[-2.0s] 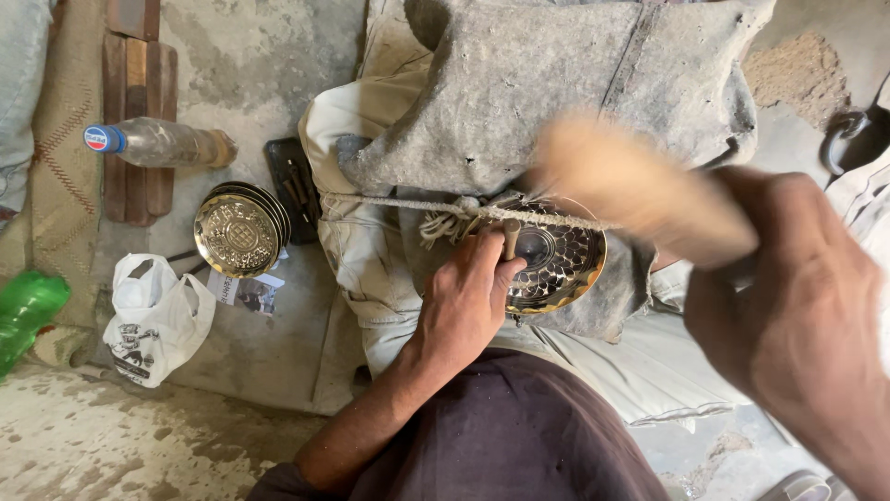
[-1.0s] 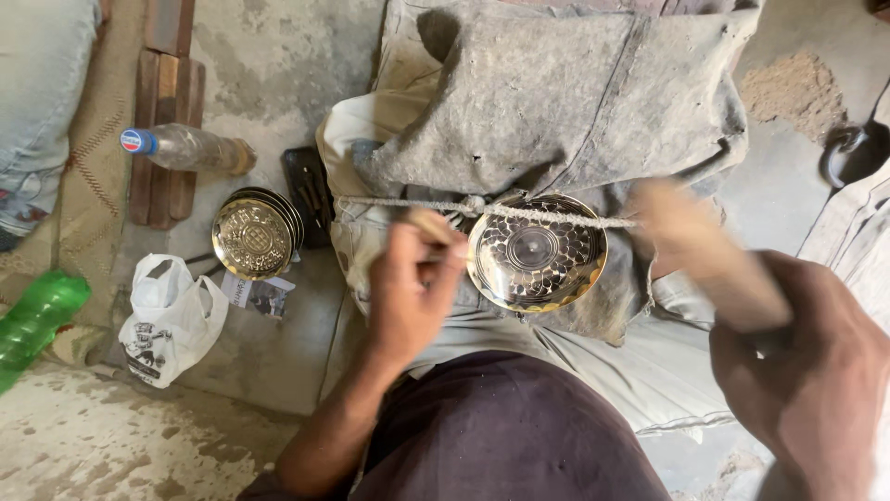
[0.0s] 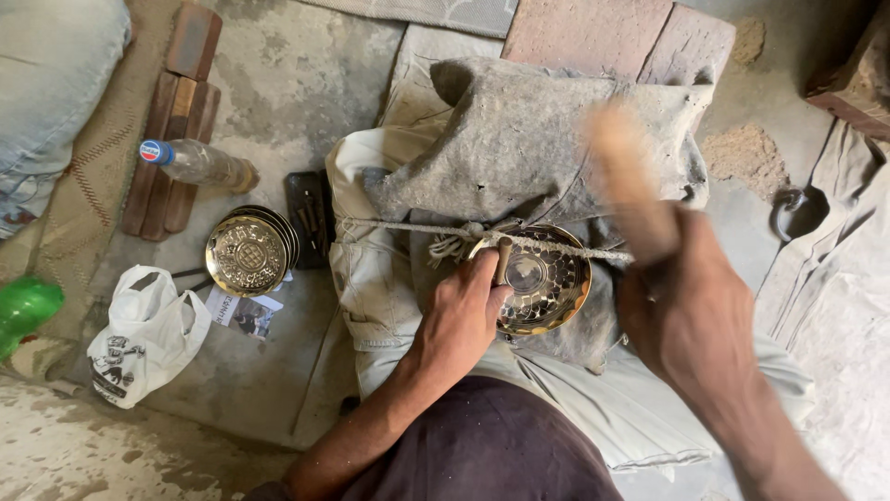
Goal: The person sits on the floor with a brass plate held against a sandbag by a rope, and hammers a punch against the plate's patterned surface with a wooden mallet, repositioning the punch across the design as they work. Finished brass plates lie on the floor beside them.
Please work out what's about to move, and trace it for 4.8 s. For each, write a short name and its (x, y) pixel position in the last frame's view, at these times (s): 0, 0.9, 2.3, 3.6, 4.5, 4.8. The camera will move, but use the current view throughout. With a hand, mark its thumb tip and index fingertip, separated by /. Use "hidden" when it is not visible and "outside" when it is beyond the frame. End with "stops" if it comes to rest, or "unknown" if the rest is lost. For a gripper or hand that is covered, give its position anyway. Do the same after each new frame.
wooden mallet: (637, 195) (657, 283) (645, 240) (641, 268) (673, 221) (628, 269)
metal punch: (502, 260) (491, 269) (531, 261) stops
left hand: (511, 292)/(499, 257) (499, 288)/(486, 266) (535, 288)/(527, 263) (534, 278)/(528, 245) (526, 285)/(521, 254) (527, 282)/(524, 248)
right hand: (639, 266)/(666, 209) (653, 275)/(656, 253) (698, 261)/(689, 232) (688, 285)/(684, 257) (689, 256)/(723, 210) (677, 295)/(679, 271)

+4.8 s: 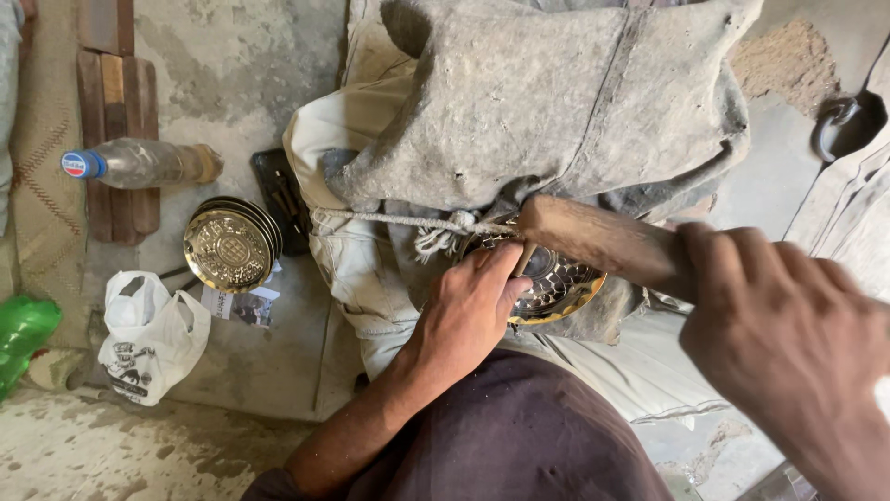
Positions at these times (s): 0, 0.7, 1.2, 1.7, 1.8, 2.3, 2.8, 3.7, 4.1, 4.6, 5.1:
wooden mallet: (647, 255) (664, 238) (809, 375) (714, 413) (761, 391) (743, 333) (821, 364) (757, 371) (726, 373) (762, 427) (647, 291)
metal punch: (526, 257) (527, 255) (426, 241) (459, 291) (439, 317) (439, 295) (471, 300) (471, 305) (439, 295) (427, 272) (410, 317)
brass plate with honeycomb pattern: (541, 269) (541, 269) (541, 269) (527, 280) (516, 275) (530, 264) (537, 274) (529, 271) (517, 273) (496, 274) (487, 269)
left hand: (528, 281)/(521, 243) (524, 288)/(518, 255) (446, 262)/(443, 260) (452, 310)/(446, 265) (448, 320)/(443, 270) (437, 315)/(450, 274) (464, 310)/(450, 305) (470, 306)/(455, 301) (461, 309)/(435, 285) (431, 281)/(427, 270) (422, 329)/(426, 320)
right hand: (707, 285)/(711, 255) (718, 300)/(712, 258) (830, 347)/outside (661, 363)/(749, 362) (725, 352)/(768, 346) (666, 294)/(694, 273) (725, 329)/(752, 309) (694, 318)/(708, 313) (620, 343)/(654, 334) (748, 389)/(824, 382) (605, 264)/(648, 260)

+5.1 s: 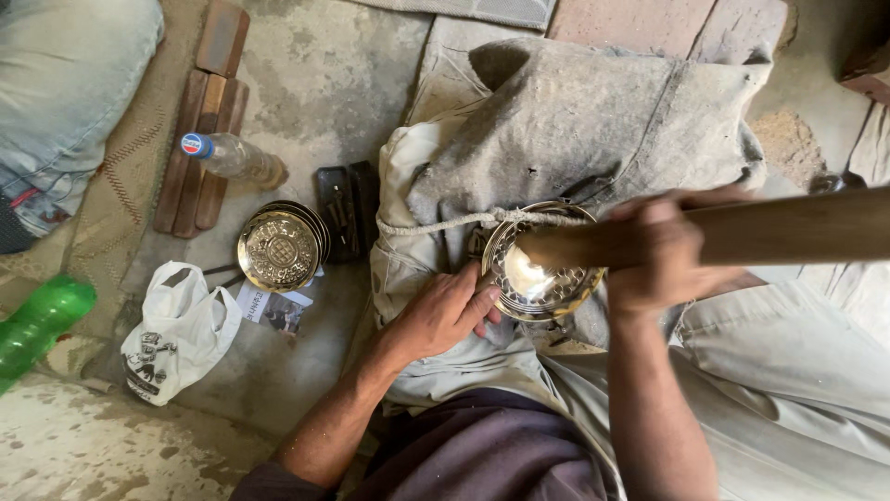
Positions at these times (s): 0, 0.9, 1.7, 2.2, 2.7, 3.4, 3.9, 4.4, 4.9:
wooden mallet: (716, 234) (773, 243) (879, 450) (688, 296) (642, 274) (685, 265) (695, 261) (808, 300) (834, 282)
metal punch: (483, 283) (493, 279) (526, 275) (548, 273) (727, 77) (590, 260) (608, 209) (576, 251) (602, 272)
brass plate with honeycomb pattern: (542, 262) (554, 263) (588, 288) (588, 275) (604, 277) stops
left hand: (496, 291)/(495, 289) (501, 280)/(493, 287) (529, 292)/(525, 283) (540, 289)/(525, 282) (688, 73)/(709, 41) (588, 219)/(601, 209) (628, 229)/(618, 195) (600, 260)/(588, 245) (628, 297)/(616, 266)
right hand: (681, 212)/(716, 210) (725, 216)/(731, 208) (861, 419)/(865, 413) (642, 323)/(658, 297) (634, 306)/(664, 275) (661, 303)/(679, 280) (672, 294)/(687, 270) (753, 310)/(790, 299) (797, 341)/(851, 296)

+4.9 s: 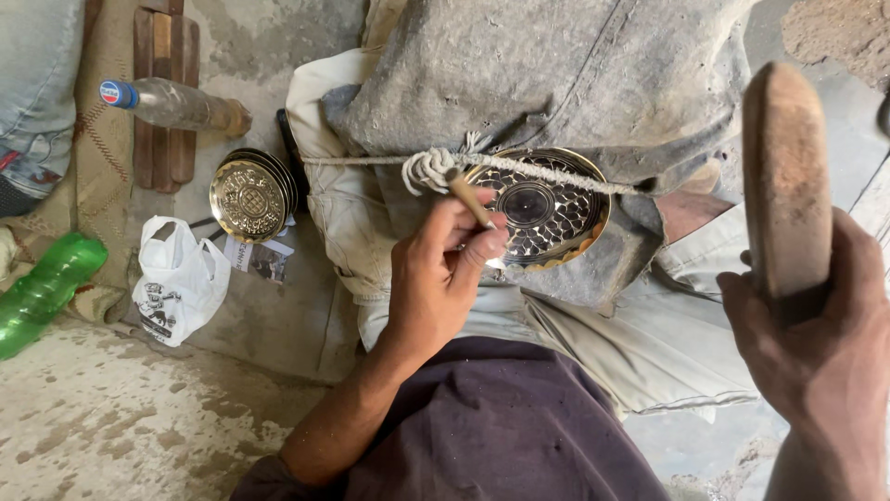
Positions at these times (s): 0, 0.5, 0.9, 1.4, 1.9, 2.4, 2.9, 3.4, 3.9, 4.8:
wooden mallet: (790, 202) (686, 176) (607, 176) (646, 156) (620, 205) (733, 176) (632, 129) (635, 184) (639, 181) (671, 140)
metal punch: (471, 202) (503, 213) (502, 208) (505, 212) (508, 214) (495, 212) (498, 204) (502, 201) (506, 197) (493, 197)
left hand: (503, 231)/(491, 193) (519, 231)/(503, 200) (516, 229)/(500, 201) (514, 235)/(500, 199) (516, 232)/(502, 201) (519, 227)/(497, 212) (516, 221)/(496, 202) (516, 217)/(501, 193) (519, 218)/(503, 190) (509, 220)/(492, 194)
right hand: (734, 280)/(809, 220) (770, 236)/(774, 153) (710, 209)/(684, 149) (707, 194)/(684, 145) (712, 227)/(691, 174) (719, 209)/(714, 122) (727, 193)/(688, 114) (743, 206)/(703, 114) (749, 214)/(709, 139) (710, 226)/(718, 144)

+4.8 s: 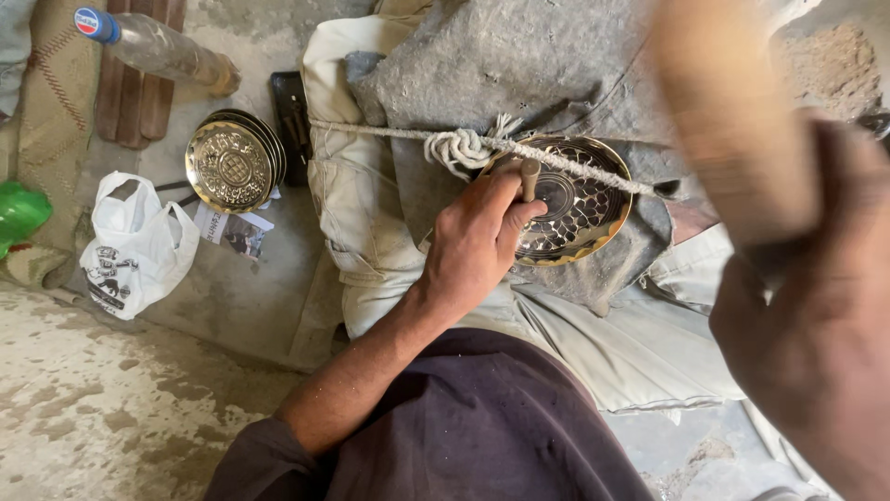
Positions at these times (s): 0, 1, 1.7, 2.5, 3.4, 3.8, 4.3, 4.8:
wooden mallet: (737, 139) (651, 177) (661, 183) (661, 190) (708, 188) (722, 165) (759, 154) (706, 147)
metal punch: (528, 182) (529, 194) (531, 194) (531, 180) (522, 193) (552, 192) (557, 187) (559, 188)
left hand: (542, 208)/(529, 179) (539, 213)/(526, 186) (541, 213)/(533, 179) (538, 206)/(523, 179) (540, 222)/(528, 182) (554, 225)/(550, 183) (558, 220)/(552, 181) (559, 223)/(556, 180)
right hand: (762, 227)/(789, 146) (748, 190)/(728, 141) (761, 234)/(741, 166) (748, 234)/(738, 177) (660, 255)/(728, 205) (754, 242)/(791, 175) (753, 229)/(780, 165) (745, 214)/(752, 172)

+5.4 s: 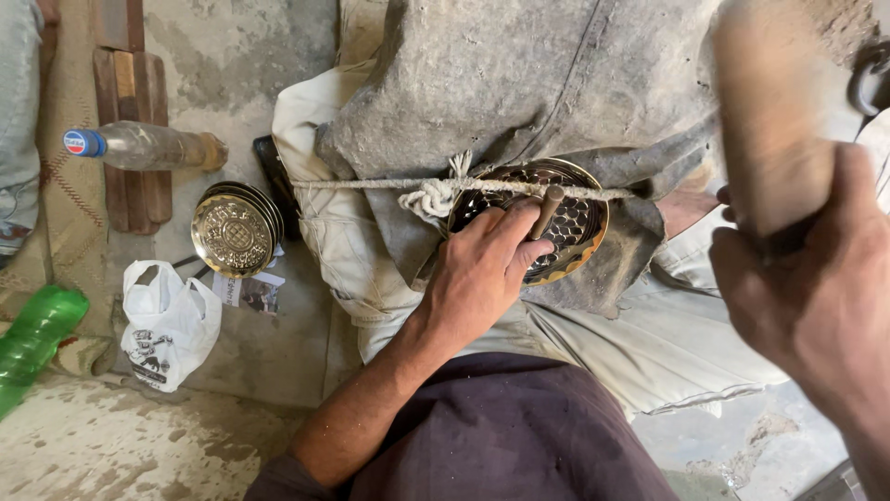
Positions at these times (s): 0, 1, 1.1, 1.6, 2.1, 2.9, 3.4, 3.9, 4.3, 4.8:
wooden mallet: (772, 132) (662, 210) (709, 201) (812, 241) (773, 229) (774, 286) (771, 253) (759, 246) (748, 287) (736, 335)
metal punch: (547, 213) (542, 231) (537, 228) (587, 234) (592, 233) (594, 239) (593, 246) (590, 250) (555, 232) (594, 245)
left hand: (550, 248)/(539, 207) (549, 256)/(535, 222) (550, 254)/(533, 221) (569, 269)/(578, 226) (570, 266)/(579, 231) (573, 273)/(587, 232) (565, 279)/(582, 243) (558, 278)/(576, 243) (555, 269)/(550, 225) (560, 268)/(578, 235)
right hand: (753, 234)/(782, 175) (752, 264)/(770, 209) (755, 270)/(777, 218) (747, 276)/(784, 224) (753, 285)/(770, 245) (787, 312)/(806, 255) (767, 318)/(776, 280) (732, 320)/(749, 290) (722, 312)/(734, 284) (717, 313)/(726, 286)

